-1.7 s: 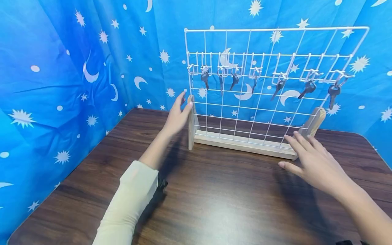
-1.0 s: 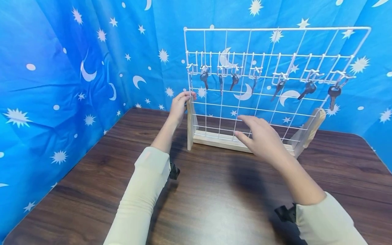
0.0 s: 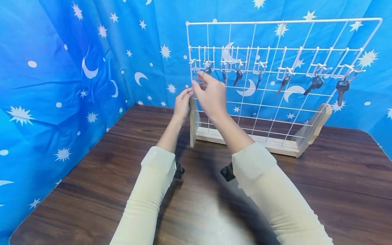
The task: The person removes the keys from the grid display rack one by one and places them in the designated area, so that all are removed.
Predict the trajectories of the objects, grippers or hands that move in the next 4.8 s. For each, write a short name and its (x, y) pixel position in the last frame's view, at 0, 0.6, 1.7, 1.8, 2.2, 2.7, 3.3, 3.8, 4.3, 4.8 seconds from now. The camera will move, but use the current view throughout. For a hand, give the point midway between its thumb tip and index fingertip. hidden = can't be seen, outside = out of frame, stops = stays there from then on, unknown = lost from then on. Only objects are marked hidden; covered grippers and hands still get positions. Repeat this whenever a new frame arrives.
silver key with ring: (194, 74) (194, 73) (193, 75) (193, 75) (193, 79) (201, 103) (210, 131) (212, 140) (205, 155) (205, 157)
right hand: (198, 77) (194, 71) (196, 74) (196, 74) (196, 79) (202, 101) (214, 131) (214, 143) (208, 155) (210, 157)

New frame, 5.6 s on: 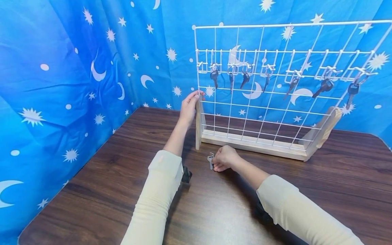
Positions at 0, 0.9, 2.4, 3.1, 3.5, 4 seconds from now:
right hand: (216, 161) (216, 111) (218, 74) (217, 78) (217, 78) (216, 83)

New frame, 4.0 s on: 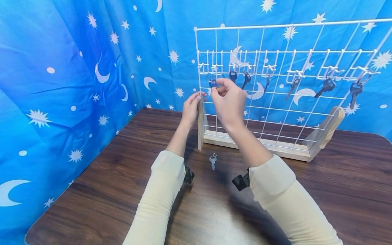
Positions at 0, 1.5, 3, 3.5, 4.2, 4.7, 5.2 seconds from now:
silver key with ring: (213, 84) (225, 139) (225, 161) stops
right hand: (217, 84) (229, 138) (228, 160) (227, 162) (227, 162) (231, 154) (234, 110)

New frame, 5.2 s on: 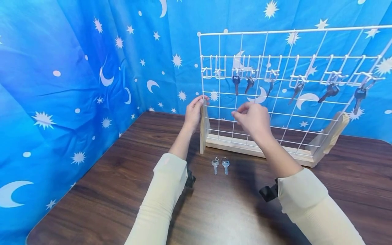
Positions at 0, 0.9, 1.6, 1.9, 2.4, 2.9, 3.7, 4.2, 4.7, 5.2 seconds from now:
silver key with ring: (236, 82) (235, 81) (237, 84) (238, 85) (240, 83) (244, 99) (243, 136) (241, 154) (238, 161) (238, 168)
right hand: (237, 113) (236, 79) (240, 82) (241, 85) (244, 82) (246, 98) (246, 137) (243, 153) (240, 160) (240, 166)

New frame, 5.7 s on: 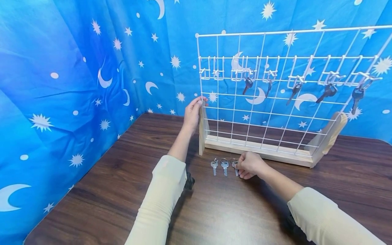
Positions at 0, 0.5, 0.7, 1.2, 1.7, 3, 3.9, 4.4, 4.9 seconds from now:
silver key with ring: (248, 84) (248, 84) (248, 84) (248, 84) (248, 84) (253, 88) (265, 100) (264, 125) (257, 142)
right hand: (239, 167) (240, 160) (244, 146) (250, 98) (246, 86) (254, 86) (263, 100) (262, 124) (257, 141)

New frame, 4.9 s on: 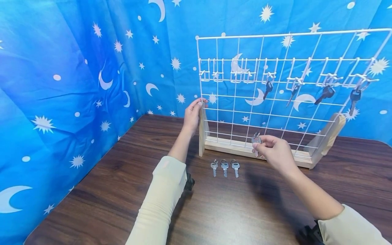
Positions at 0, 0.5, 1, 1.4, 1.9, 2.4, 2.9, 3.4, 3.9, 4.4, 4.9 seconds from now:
silver key with ring: (256, 143) (250, 158) (248, 170) stops
right hand: (256, 142) (251, 159) (247, 169) (246, 169) (247, 170) (247, 171) (247, 169) (263, 122) (267, 92) (268, 86) (272, 87)

